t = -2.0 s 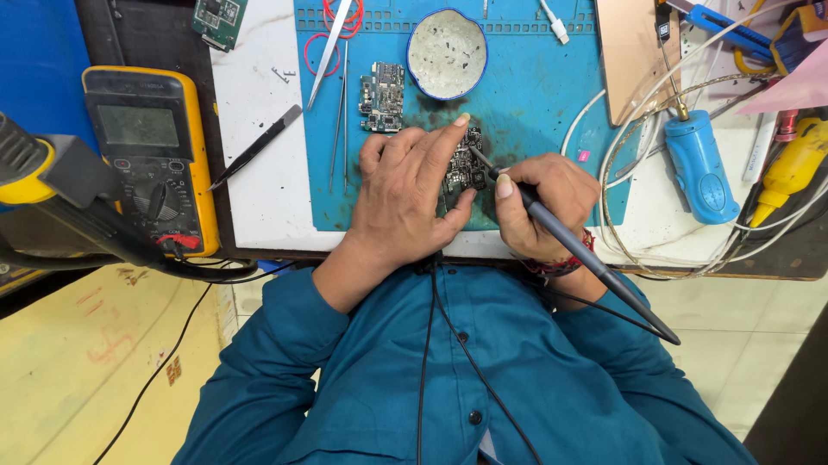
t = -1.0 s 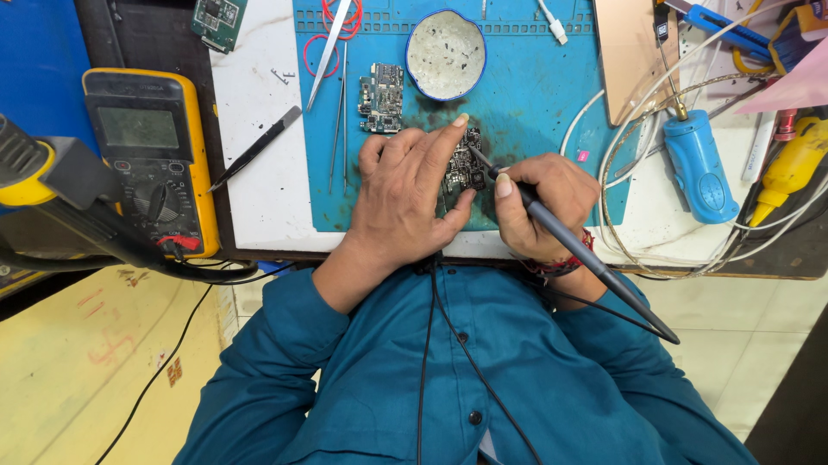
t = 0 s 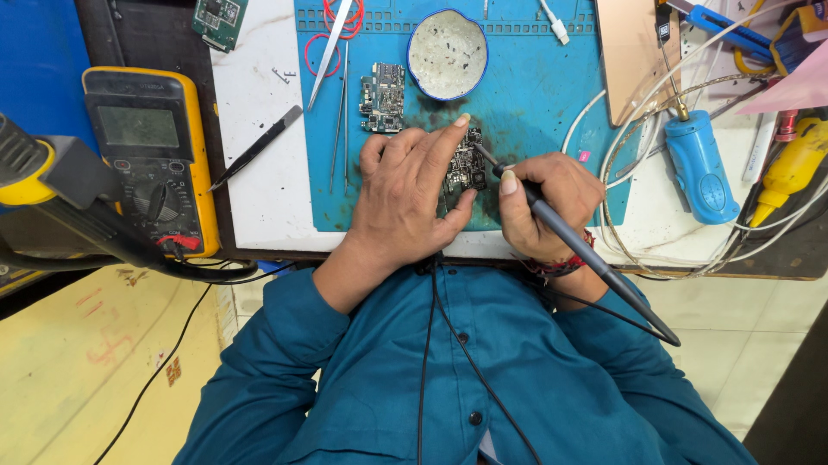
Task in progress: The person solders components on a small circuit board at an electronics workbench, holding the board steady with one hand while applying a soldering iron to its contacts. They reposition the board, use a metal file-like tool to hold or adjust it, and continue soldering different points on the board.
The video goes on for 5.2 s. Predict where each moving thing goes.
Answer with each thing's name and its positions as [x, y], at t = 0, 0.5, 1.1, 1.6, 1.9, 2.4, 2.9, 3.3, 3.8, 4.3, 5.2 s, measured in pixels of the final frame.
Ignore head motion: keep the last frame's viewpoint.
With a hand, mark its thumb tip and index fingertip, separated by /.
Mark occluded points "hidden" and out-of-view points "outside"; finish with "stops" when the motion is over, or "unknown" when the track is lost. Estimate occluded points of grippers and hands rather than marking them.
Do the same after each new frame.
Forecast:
grey soldering iron: [560, 227] [566, 224] [582, 219] [564, 233] stops
left hand: [472, 193]/[461, 117] [488, 206]/[452, 117] [464, 190]/[464, 119] [462, 187]/[458, 118] [463, 187]/[459, 119] [463, 187]/[461, 120] [460, 184]/[459, 119] [456, 182]/[464, 123] stops
right hand: [509, 170]/[517, 177] [517, 165]/[531, 154] [523, 169]/[529, 170] [494, 182]/[505, 180] [494, 182]/[505, 180] [493, 182]/[504, 182] [496, 181]/[508, 181] stops

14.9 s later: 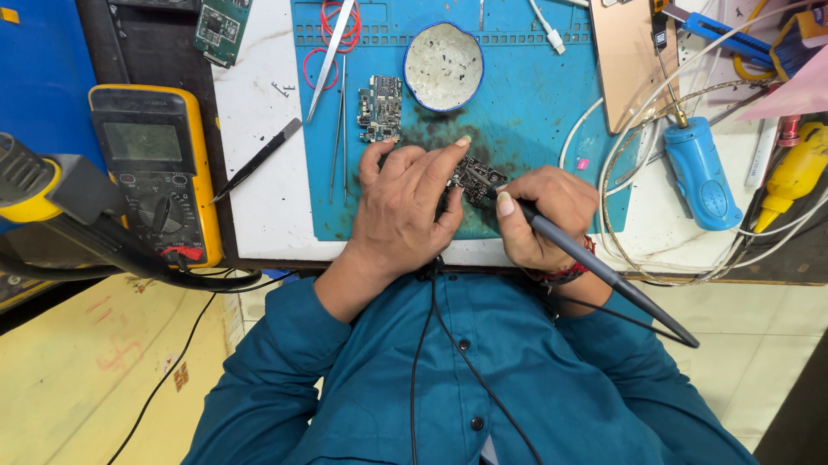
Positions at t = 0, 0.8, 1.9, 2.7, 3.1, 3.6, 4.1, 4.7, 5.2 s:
grey soldering iron: [567, 243] [564, 244] [589, 225] [574, 238] stops
right hand: [501, 192]/[511, 194] [500, 192]/[510, 194] [532, 186]/[536, 176] [504, 194]/[512, 191] stops

